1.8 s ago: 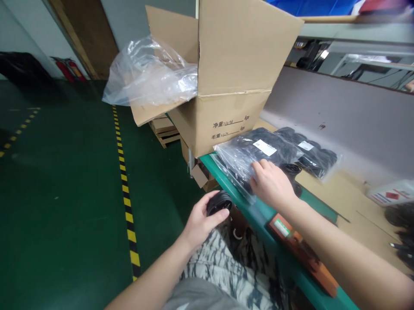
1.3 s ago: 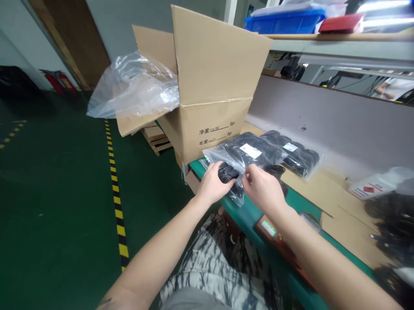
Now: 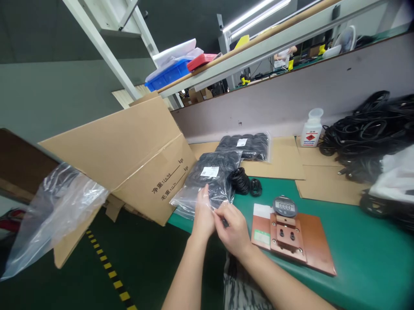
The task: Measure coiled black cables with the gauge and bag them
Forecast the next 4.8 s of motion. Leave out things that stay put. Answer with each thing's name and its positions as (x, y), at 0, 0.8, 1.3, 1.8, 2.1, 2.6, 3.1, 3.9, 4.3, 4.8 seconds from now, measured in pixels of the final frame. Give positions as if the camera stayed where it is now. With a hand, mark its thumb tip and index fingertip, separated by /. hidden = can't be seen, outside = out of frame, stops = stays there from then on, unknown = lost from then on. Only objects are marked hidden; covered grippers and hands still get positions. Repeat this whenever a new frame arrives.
thick black cable coil bundle: (239, 179) (239, 179) (239, 179) (239, 179) (239, 179) (239, 179) (242, 173) (241, 172) (211, 213) (216, 269)
left hand: (220, 204)/(208, 183) (215, 210)/(220, 194) (210, 209)/(212, 191) (208, 207)/(212, 192) (210, 207)/(215, 195) (199, 217)/(201, 209) (246, 177)/(239, 170) (246, 177)/(240, 165) (221, 210)/(219, 207) (199, 253)/(213, 241)
right hand: (218, 213)/(215, 220) (217, 212)/(216, 220) (217, 213)/(217, 221) (218, 214)/(216, 222) (217, 214)/(216, 222) (218, 214)/(216, 220) (233, 232)/(228, 234) (232, 238)/(227, 240) (239, 235)/(237, 225) (212, 288)/(202, 244)

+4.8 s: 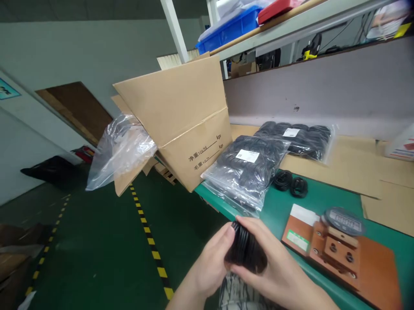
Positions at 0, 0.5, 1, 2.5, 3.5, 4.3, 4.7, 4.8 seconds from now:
thick black cable coil bundle: (245, 247) (249, 248) (251, 262) (251, 267) (232, 236) (227, 236) (212, 202) (215, 200)
left hand: (232, 227)/(245, 221) (241, 236)/(247, 224) (261, 263)/(263, 249) (268, 303)/(240, 224) (237, 241)/(232, 225) (233, 239)/(228, 217) (218, 205)/(210, 193) (221, 203)/(213, 190)
right hand: (238, 261)/(237, 220) (242, 265)/(238, 223) (249, 281)/(240, 235) (240, 273)/(236, 260) (238, 220)/(233, 228) (229, 217)/(228, 222) (238, 198)/(237, 190) (239, 195)/(236, 186)

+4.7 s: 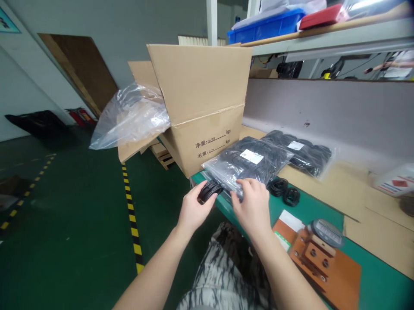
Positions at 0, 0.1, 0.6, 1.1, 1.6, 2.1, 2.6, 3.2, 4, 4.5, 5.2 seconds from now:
thick black cable coil bundle: (210, 190) (213, 189) (224, 177) (231, 173) (235, 171) (236, 172) (237, 172) (237, 171) hidden hidden hidden
small bunch of black cable coils: (285, 191) (285, 191) (285, 191) (285, 191) (285, 191) (285, 191) (285, 191) (285, 191) (290, 192) (279, 182) (276, 183)
clear labeled bag of black coils: (247, 165) (246, 165) (247, 164) (246, 164) (247, 163) (247, 163) (248, 163) (248, 162) (254, 154) stops
left hand: (215, 194)/(209, 182) (218, 193)/(213, 180) (228, 180)/(223, 168) (238, 173)/(234, 161) (236, 175)/(238, 159) (224, 175)/(233, 162) (223, 173)/(233, 163) (226, 175)/(232, 160) (289, 202)/(306, 192) (281, 184)/(296, 179) (271, 191)/(284, 184)
right hand: (236, 192)/(237, 184) (237, 190)/(236, 181) (238, 181)/(236, 180) (241, 185)/(238, 181) (242, 185)/(238, 181) (243, 185)/(239, 182) (244, 185)/(239, 181) (244, 185)/(239, 182) (243, 183)/(246, 169) (241, 185)/(239, 181) (239, 186)/(239, 176)

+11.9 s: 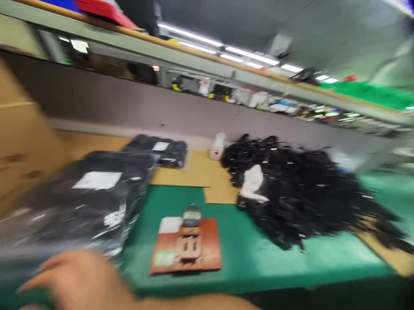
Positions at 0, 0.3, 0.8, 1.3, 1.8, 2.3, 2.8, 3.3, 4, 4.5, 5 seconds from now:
clear labeled bag of black coils: (87, 198) (87, 198) (88, 207) (87, 208) (85, 206) (87, 205) (85, 206) (95, 204) (94, 204) (96, 205) (96, 212)

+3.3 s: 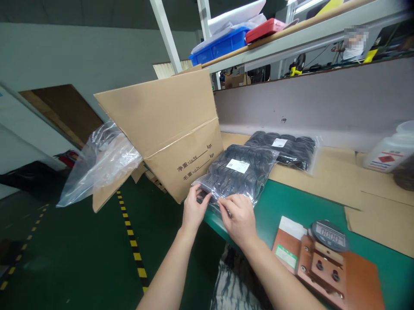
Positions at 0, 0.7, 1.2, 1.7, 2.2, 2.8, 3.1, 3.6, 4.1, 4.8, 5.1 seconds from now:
left hand: (209, 193)/(202, 185) (197, 189)/(194, 188) (195, 179)/(200, 184) (200, 179)/(201, 189) stops
right hand: (221, 201)/(218, 203) (221, 201)/(218, 204) (224, 205)/(222, 206) (244, 210)/(251, 220) (240, 208)/(242, 224) (246, 214)/(245, 228) (242, 210)/(241, 223) (248, 213)/(249, 226) (243, 211)/(244, 223) (237, 206)/(238, 220) (231, 205)/(234, 213)

